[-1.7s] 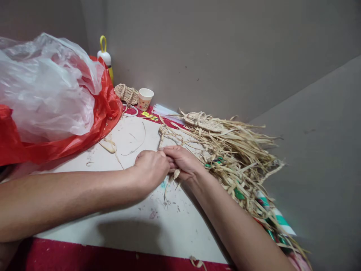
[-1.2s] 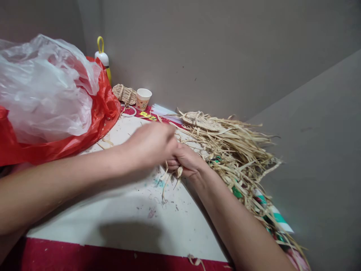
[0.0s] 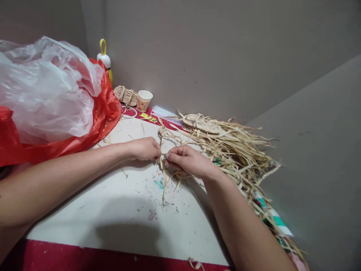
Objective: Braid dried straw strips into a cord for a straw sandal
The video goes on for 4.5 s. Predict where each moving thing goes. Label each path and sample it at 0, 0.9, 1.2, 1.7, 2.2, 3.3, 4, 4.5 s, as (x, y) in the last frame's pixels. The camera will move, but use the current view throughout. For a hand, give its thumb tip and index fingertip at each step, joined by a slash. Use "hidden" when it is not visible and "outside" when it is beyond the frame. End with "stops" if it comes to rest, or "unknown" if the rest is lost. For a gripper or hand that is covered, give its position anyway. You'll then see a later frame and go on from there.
left hand: (161, 157)/(157, 160) (168, 155)/(163, 156) (165, 157)/(162, 158) (160, 156)/(153, 162) (153, 176)/(153, 175) (158, 158)/(154, 164) (160, 159)/(156, 166) (163, 158)/(159, 162)
right hand: (164, 158)/(168, 166) (167, 144)/(167, 154) (164, 150)/(171, 159) (160, 155)/(163, 161) (156, 157)/(160, 163) (161, 161)/(166, 168) (158, 163)/(158, 172) (167, 164)/(172, 176)

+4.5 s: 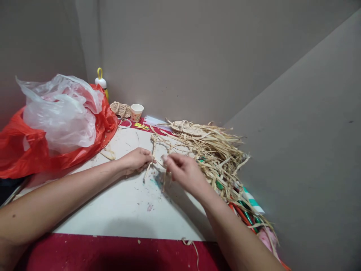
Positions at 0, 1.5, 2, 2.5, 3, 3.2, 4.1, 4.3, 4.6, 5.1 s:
left hand: (156, 159)/(153, 162) (145, 174)/(148, 173) (152, 158)/(153, 162) (152, 163)/(154, 169) (151, 164)/(149, 168) (151, 164)/(147, 168) (157, 162)/(153, 165) stops
right hand: (158, 162)/(163, 172) (152, 161)/(162, 169) (154, 161)/(158, 167) (153, 162)/(155, 169) (155, 165)/(159, 173) (157, 167)/(162, 175) (187, 150)/(189, 156) (202, 151)/(201, 154) (213, 157)/(212, 158) (224, 138)/(224, 138)

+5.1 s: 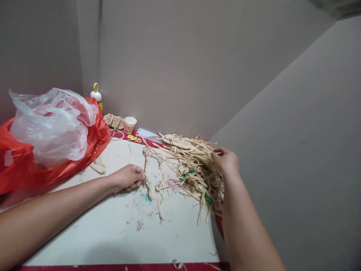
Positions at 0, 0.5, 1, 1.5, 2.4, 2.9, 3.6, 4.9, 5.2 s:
straw strip with a wide end: (203, 151) (204, 141) (176, 154) (162, 208) (129, 208) stops
right hand: (211, 153)/(211, 152) (220, 136)/(215, 140) (181, 153)/(182, 154) (150, 177)/(153, 184) (155, 170)/(155, 174) (147, 169)/(150, 173) (146, 169)/(150, 174) (150, 168)/(153, 172) (146, 170)/(151, 177)

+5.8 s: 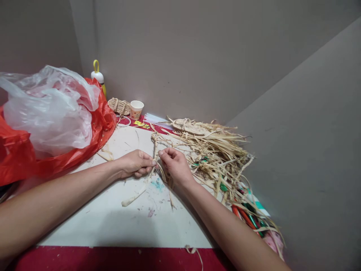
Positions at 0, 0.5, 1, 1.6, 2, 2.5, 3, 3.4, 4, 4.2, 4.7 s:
straw strip with a wide end: (142, 192) (139, 187) (138, 187) (143, 190) (141, 201) (155, 169) (164, 175) (141, 187) (136, 184) (137, 184) (138, 187)
left hand: (159, 163)/(154, 168) (158, 164)/(151, 167) (158, 165)/(151, 170) (152, 164)/(151, 170) (153, 168)/(150, 171) (150, 176)/(153, 173) (164, 193)/(161, 195) (158, 160)/(159, 161) (158, 165)/(155, 170) stops
right hand: (158, 151)/(161, 158) (162, 156)/(160, 159) (153, 162)/(160, 170) (155, 164)/(163, 171) (155, 163)/(162, 170) (155, 162)/(165, 170) (158, 161)/(160, 168) (158, 161)/(161, 168) (157, 167)/(160, 172) (159, 167)/(162, 173) (161, 166)/(166, 174)

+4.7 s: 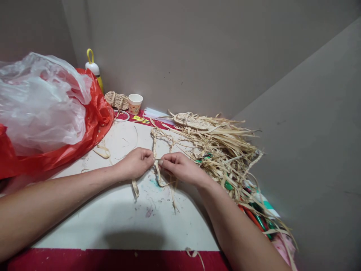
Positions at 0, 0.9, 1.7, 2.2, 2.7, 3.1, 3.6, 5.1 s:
thin straw strip: hidden hidden hidden hidden (170, 184) (169, 176) (172, 164) (202, 217)
left hand: (156, 161)/(152, 167) (158, 159)/(155, 167) (160, 158)/(154, 166) (159, 157)/(155, 163) (160, 157)/(157, 163) (161, 158)/(159, 165) stops
right hand: (159, 163)/(164, 172) (157, 162)/(152, 170) (154, 167)/(153, 175) (156, 167)/(162, 171) (162, 156)/(160, 158) (163, 155)/(163, 159) (183, 129)/(182, 128) (189, 191)/(190, 195)

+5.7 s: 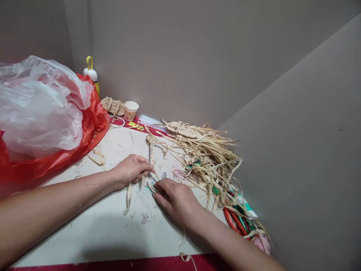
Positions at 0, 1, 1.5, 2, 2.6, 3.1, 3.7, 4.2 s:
thin straw strip: (183, 232) (183, 189) (181, 203) (169, 190) (190, 205) (167, 222) stops
flat straw strip: (174, 194) (174, 194) (174, 194) (174, 194) (174, 194) (174, 194) (205, 220) (175, 234)
right hand: (157, 194)/(157, 195) (196, 171)/(193, 169) (189, 202)/(190, 210) (176, 195)/(172, 188) (195, 186)/(196, 192) (189, 199)/(188, 203) (201, 193)/(195, 194) (164, 204)/(158, 203)

